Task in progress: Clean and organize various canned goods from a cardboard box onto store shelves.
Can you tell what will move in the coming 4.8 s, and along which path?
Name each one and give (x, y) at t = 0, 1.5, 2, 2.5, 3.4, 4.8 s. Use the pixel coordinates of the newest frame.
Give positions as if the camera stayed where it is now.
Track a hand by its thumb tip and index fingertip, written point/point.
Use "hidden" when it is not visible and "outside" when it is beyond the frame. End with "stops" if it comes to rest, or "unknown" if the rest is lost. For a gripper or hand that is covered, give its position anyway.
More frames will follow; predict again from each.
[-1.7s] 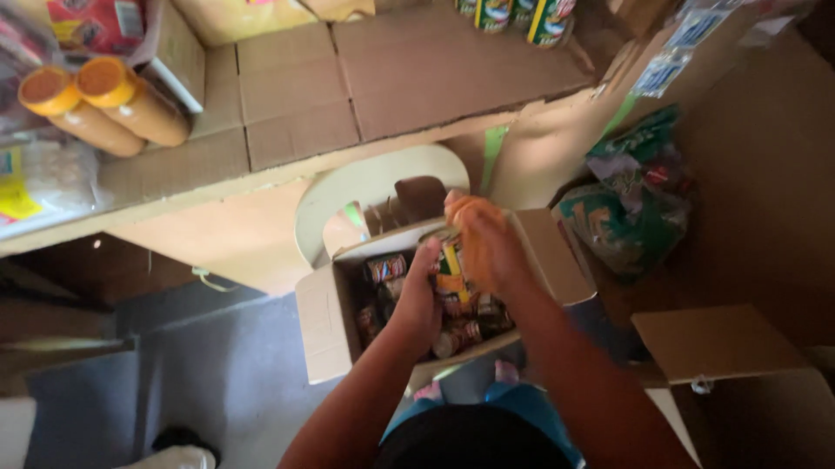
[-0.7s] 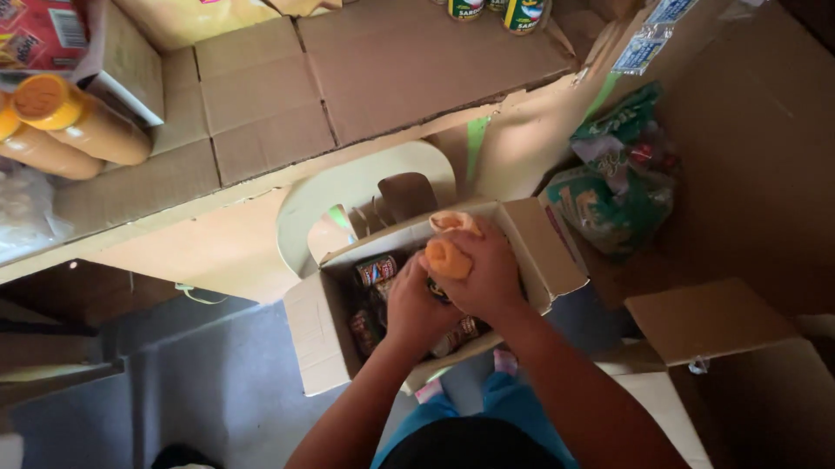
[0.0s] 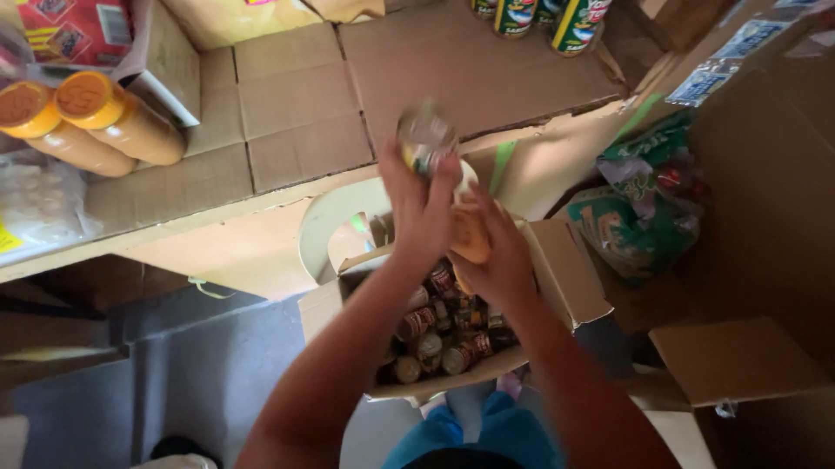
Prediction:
orange cloth: (468, 234) (509, 326) (551, 270) (501, 259) (507, 261) (468, 253)
green Young's Town sardine can: (427, 141) hidden hidden (438, 66) stops
green Young's Town sardine can: hidden hidden (487, 309) (491, 302) (453, 278) (429, 286)
left hand: (447, 162)/(399, 131) (503, 287)/(507, 299) (486, 301)/(496, 302) (516, 311)/(478, 279) (486, 298)/(447, 253) (414, 267)/(426, 259)
right hand: (445, 246)/(477, 181) (521, 328)/(510, 315) (547, 269)/(545, 248) (475, 268)/(484, 254) (520, 219)/(493, 217) (456, 269)/(459, 234)

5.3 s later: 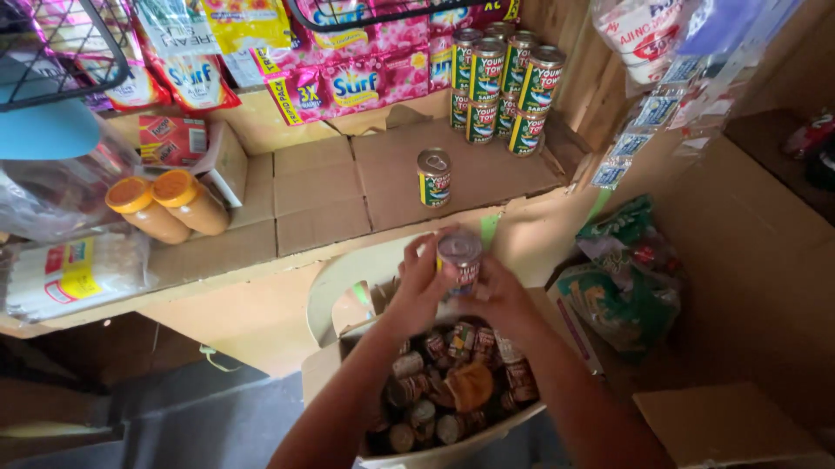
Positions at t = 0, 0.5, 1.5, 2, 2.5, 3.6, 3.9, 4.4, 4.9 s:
orange cloth: (470, 386) (470, 386) (470, 386) (470, 386) (470, 386) (470, 386) (470, 386) (470, 386) (469, 366)
green Young's Town sardine can: (434, 179) (430, 175) (438, 184) (471, 159) (494, 129) (499, 129) (491, 161) stops
green Young's Town sardine can: (458, 261) (460, 127) (443, 134) (480, 113) (495, 81) (498, 76) (495, 101) (495, 101) hidden
left hand: (457, 270)/(450, 232) (444, 194)/(417, 160) (454, 197)/(424, 157) (476, 176)/(462, 146) (497, 147)/(474, 125) (488, 153)/(470, 122) (486, 222)/(486, 204) (455, 349)/(445, 335) (461, 373)/(456, 356)
right hand: (456, 302)/(457, 256) (441, 154)/(455, 132) (435, 170)/(444, 137) (475, 152)/(492, 119) (497, 147)/(510, 128) (510, 160)/(510, 142) (495, 233)/(496, 214) (460, 351)/(460, 321) (474, 384)/(462, 358)

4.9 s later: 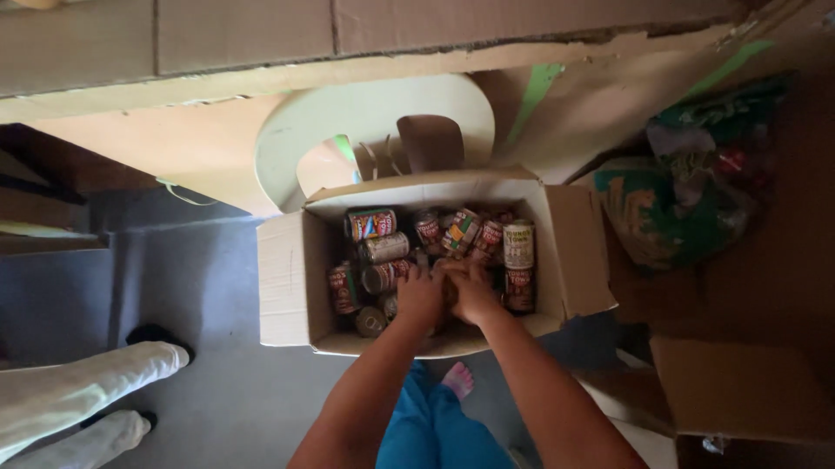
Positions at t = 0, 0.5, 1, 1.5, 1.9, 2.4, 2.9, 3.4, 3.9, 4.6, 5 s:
orange cloth: (450, 280) (473, 270) (494, 240) (529, 250) (536, 259) (553, 241) (458, 270) (398, 297) (415, 292) (514, 300) (437, 277)
green Young's Town sardine can: hidden hidden hidden hidden hidden (483, 284) hidden hidden hidden (441, 319) (420, 306)
left hand: (438, 287)/(437, 266) (474, 249)/(479, 241) (486, 225)/(490, 219) (495, 231)/(488, 224) (508, 280)/(499, 261) (479, 305)/(473, 281) (467, 289)/(462, 252) (417, 317)/(411, 272) (372, 272)/(406, 259) (449, 336)/(409, 253) (375, 268)/(370, 244)
right hand: (451, 303)/(444, 269) (501, 242)/(473, 247) (502, 217)/(495, 211) (526, 245)/(530, 228) (540, 265)/(553, 241) (561, 241)/(567, 225) (450, 296)/(458, 265) (384, 326)/(396, 287) (362, 320)/(393, 271) (457, 284)/(454, 259) (413, 305)/(421, 264)

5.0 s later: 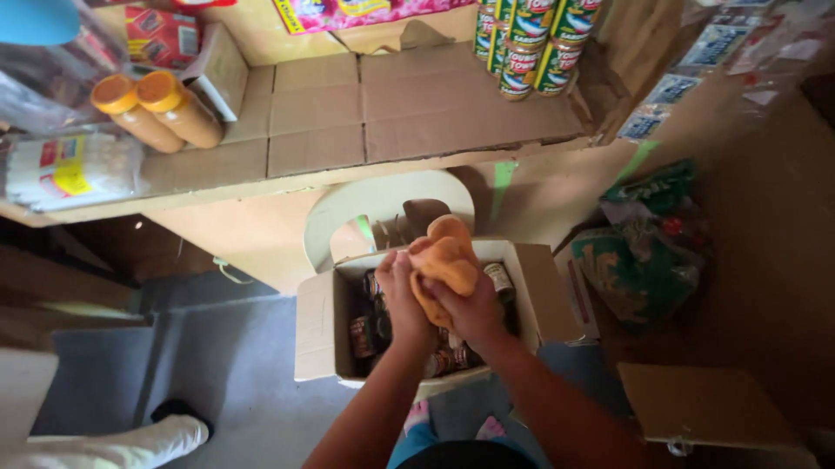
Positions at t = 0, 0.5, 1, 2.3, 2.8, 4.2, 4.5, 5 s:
orange cloth: (445, 264) (465, 267) (460, 310) (478, 265) (499, 253) (509, 269) (524, 266) (521, 271)
green Young's Town sardine can: (433, 279) (421, 281) (420, 239) hidden hidden hidden hidden hidden
red can with green stripe: (389, 268) (389, 268) (389, 268) (389, 268) (414, 268) hidden hidden hidden
white-labeled can: (413, 265) (413, 265) (413, 265) (413, 265) (413, 265) hidden (451, 279) (445, 295)
left hand: (402, 258)/(399, 248) (437, 277)/(410, 269) (424, 240)/(414, 222) (420, 291)/(397, 266) (464, 317)/(467, 304) (459, 262)/(437, 247) (447, 269)/(442, 268) (462, 292)/(470, 277)
right hand: (429, 285)/(434, 261) (472, 265)/(451, 252) (463, 267)/(469, 235) (456, 296)/(452, 264) (476, 276)/(476, 266) (499, 263)/(508, 250) (513, 259)/(525, 247) (508, 264)/(524, 250)

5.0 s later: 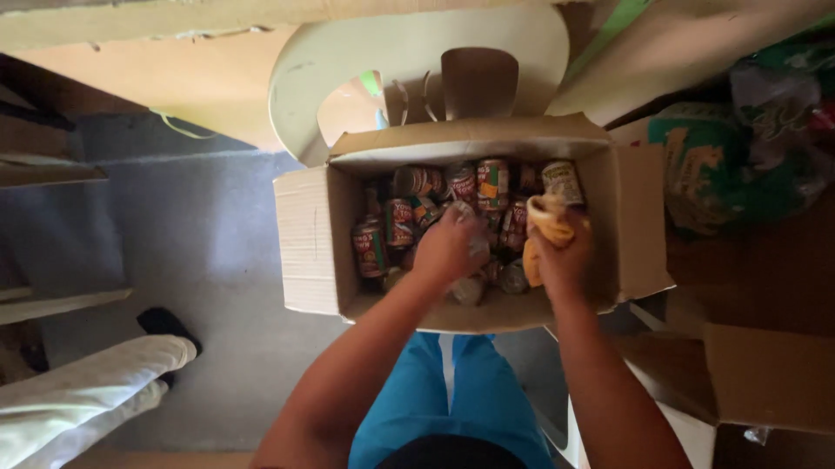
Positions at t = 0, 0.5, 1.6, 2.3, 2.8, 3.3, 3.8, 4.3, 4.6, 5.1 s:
orange cloth: (547, 232) (475, 249) (497, 297) (558, 411) outside outside outside outside hidden hidden
green Fresca tuna can: hidden hidden (437, 279) outside (468, 372) (410, 321) (351, 294) hidden hidden hidden
left hand: (466, 254)/(480, 233) (422, 240)/(422, 219) (454, 307)/(444, 249) outside/(580, 448) (419, 376)/(445, 281) (371, 272)/(424, 269) (344, 308)/(332, 250) unknown
right hand: (533, 224)/(559, 206) (472, 262)/(478, 229) (479, 286)/(473, 263) (598, 355)/(536, 305) (591, 319)/(559, 298) (396, 299)/(418, 266) (360, 342)/(358, 260) unknown

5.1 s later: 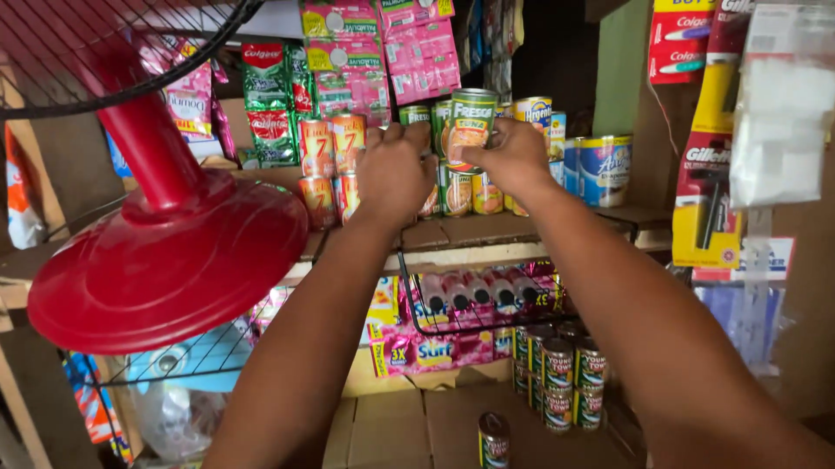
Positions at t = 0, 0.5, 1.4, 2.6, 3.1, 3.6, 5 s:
green Fresca tuna can: (470, 129) (434, 114) (416, 105) (417, 132) (425, 141) hidden hidden
left hand: (433, 162)/(425, 127) (444, 111)/(421, 85) (424, 95)/(399, 69) (414, 109)/(400, 103) (415, 115)/(416, 112) (467, 256)/(472, 245) outside
right hand: (458, 154)/(466, 137) (431, 144)/(449, 112) (439, 191)/(445, 129) (437, 204)/(430, 157) (450, 169)/(445, 149) (497, 257)/(495, 256) outside

